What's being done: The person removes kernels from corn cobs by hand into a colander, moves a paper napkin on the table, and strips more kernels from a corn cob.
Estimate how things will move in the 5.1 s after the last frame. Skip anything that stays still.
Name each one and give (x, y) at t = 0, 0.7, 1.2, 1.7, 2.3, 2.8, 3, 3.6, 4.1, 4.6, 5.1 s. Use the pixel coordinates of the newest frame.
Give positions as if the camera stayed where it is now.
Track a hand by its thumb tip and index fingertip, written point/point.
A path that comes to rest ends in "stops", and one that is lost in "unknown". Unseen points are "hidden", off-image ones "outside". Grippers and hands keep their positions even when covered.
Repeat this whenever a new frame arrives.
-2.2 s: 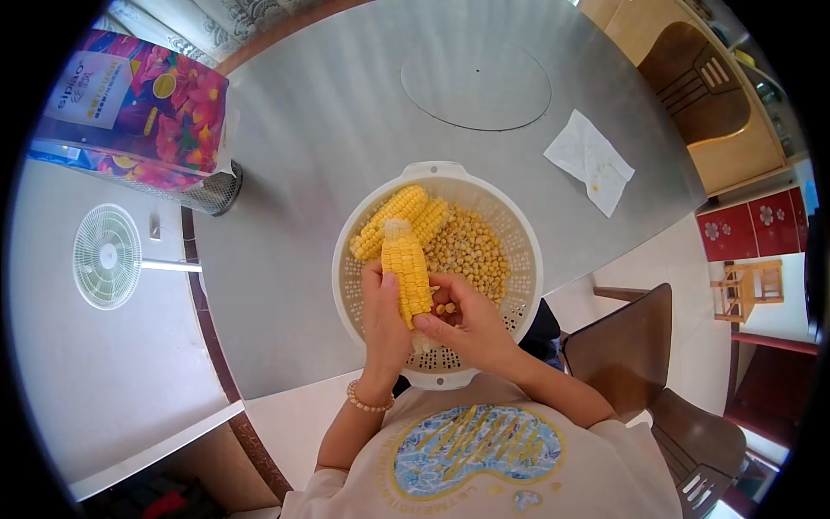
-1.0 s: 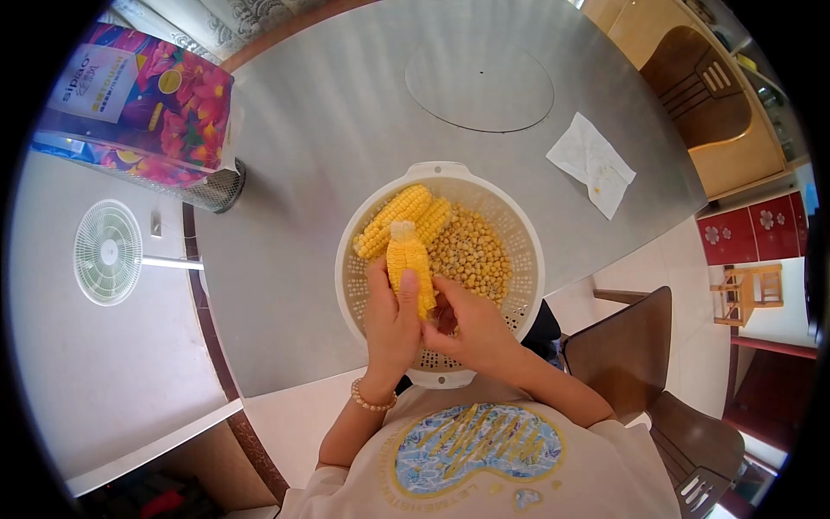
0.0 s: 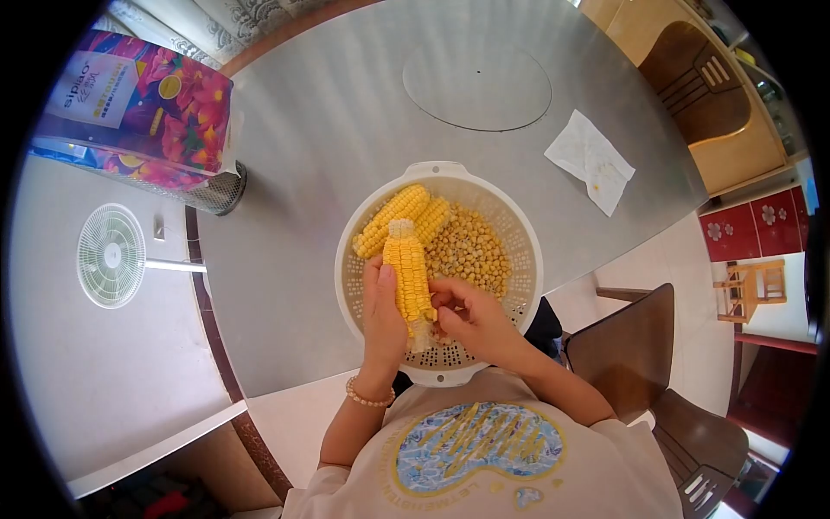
right hand: (431, 322)/(422, 285) (430, 326)/(428, 285) (418, 329)/(427, 278) (438, 315)/(431, 285) (437, 308)/(430, 273) (419, 315)/(426, 269) (418, 320)/(424, 272) (418, 320)/(425, 277) (433, 314)/(432, 283) (437, 302)/(444, 271) (414, 325)/(430, 279)

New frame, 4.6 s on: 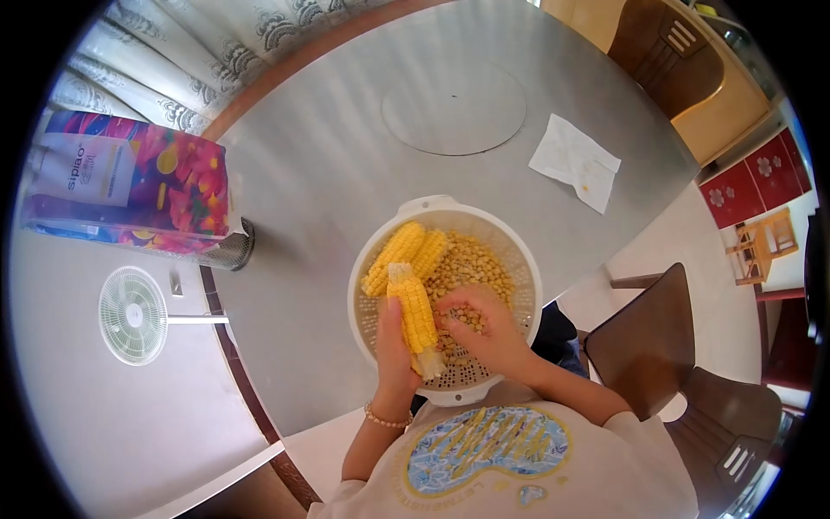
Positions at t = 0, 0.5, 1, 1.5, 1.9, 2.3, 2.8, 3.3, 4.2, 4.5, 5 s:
yellow corn cob: (414, 315) (412, 318) (406, 319) (405, 321) (398, 320) (407, 323) (412, 326) (401, 322) (403, 324) (393, 321) (431, 325)
left hand: (386, 300)/(414, 293) (379, 303)/(414, 297) (369, 306)/(407, 296) (365, 308)/(405, 298) (360, 308)/(400, 299) (368, 305)/(411, 302) (380, 307)/(420, 309) (367, 315)/(399, 305) (366, 317)/(401, 305) (356, 307)/(392, 294) (395, 304)/(420, 296)
right hand: (443, 328)/(445, 298) (424, 352)/(434, 308) (426, 341)/(427, 321) (426, 343)/(424, 332) (426, 354)/(426, 331) (437, 340)/(434, 330) (443, 347)/(437, 333) (432, 351)/(438, 345) (441, 350)/(442, 344) (452, 344)/(460, 336) (444, 332)/(441, 310)

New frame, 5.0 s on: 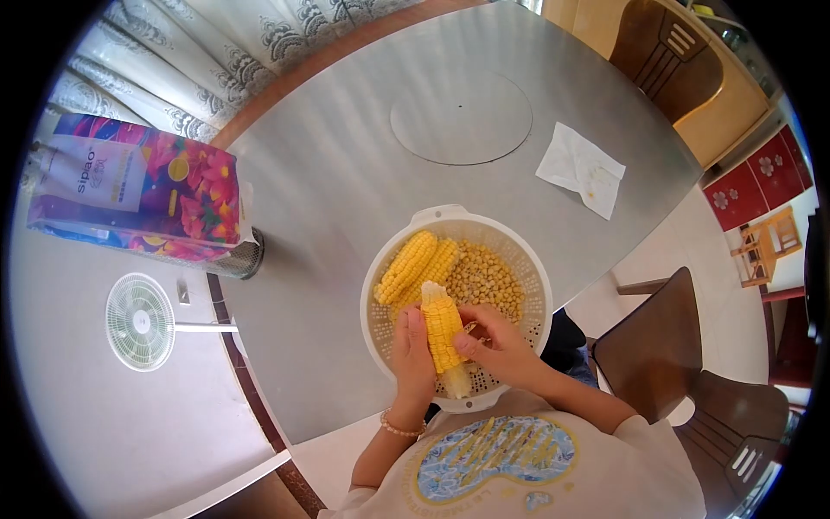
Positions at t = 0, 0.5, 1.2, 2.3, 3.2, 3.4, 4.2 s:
yellow corn cob: (444, 332) (480, 306) (490, 308) (489, 307) (490, 307) (468, 301) (452, 297)
left hand: (408, 312)/(432, 304) (460, 323)/(464, 308) (456, 332)/(468, 310) (473, 334)/(463, 309) (448, 322)/(467, 311) (438, 314)/(469, 313) (437, 320)/(438, 294)
right hand: (457, 338)/(453, 317) (473, 307)/(476, 293) (481, 303)/(482, 299) (475, 307)/(483, 291) (477, 315)/(477, 298) (476, 314)/(475, 280) (456, 337)/(458, 317)

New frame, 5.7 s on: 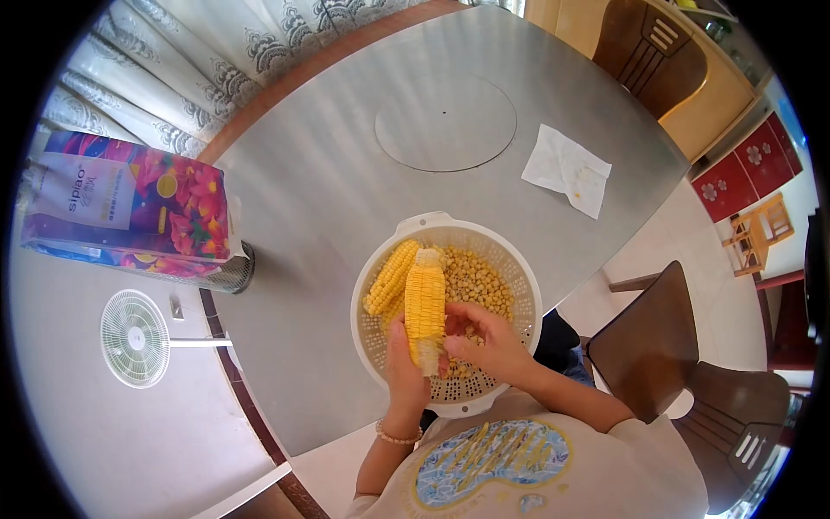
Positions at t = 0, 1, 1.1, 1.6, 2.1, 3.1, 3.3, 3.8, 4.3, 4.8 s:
yellow corn cob: (425, 306) (409, 325) (412, 326) (434, 348) (436, 350) (438, 350) (436, 351) (445, 354) (438, 352) (438, 350)
left hand: (395, 323)/(425, 312) (413, 331)/(419, 305) (421, 332)/(420, 305) (438, 367)/(415, 334) (444, 375)/(413, 347) (449, 372)/(414, 352) (449, 374)/(413, 354) (454, 374)/(424, 357) (448, 370)/(419, 356) (449, 369)/(417, 355)
right hand: (448, 341)/(441, 310) (444, 332)/(431, 317) (444, 334)/(434, 320) (463, 330)/(457, 298) (451, 331)/(452, 307) (451, 333)/(448, 324) (454, 334)/(452, 332) (459, 325)/(458, 326) (455, 325)/(450, 319) (455, 328)/(450, 321)

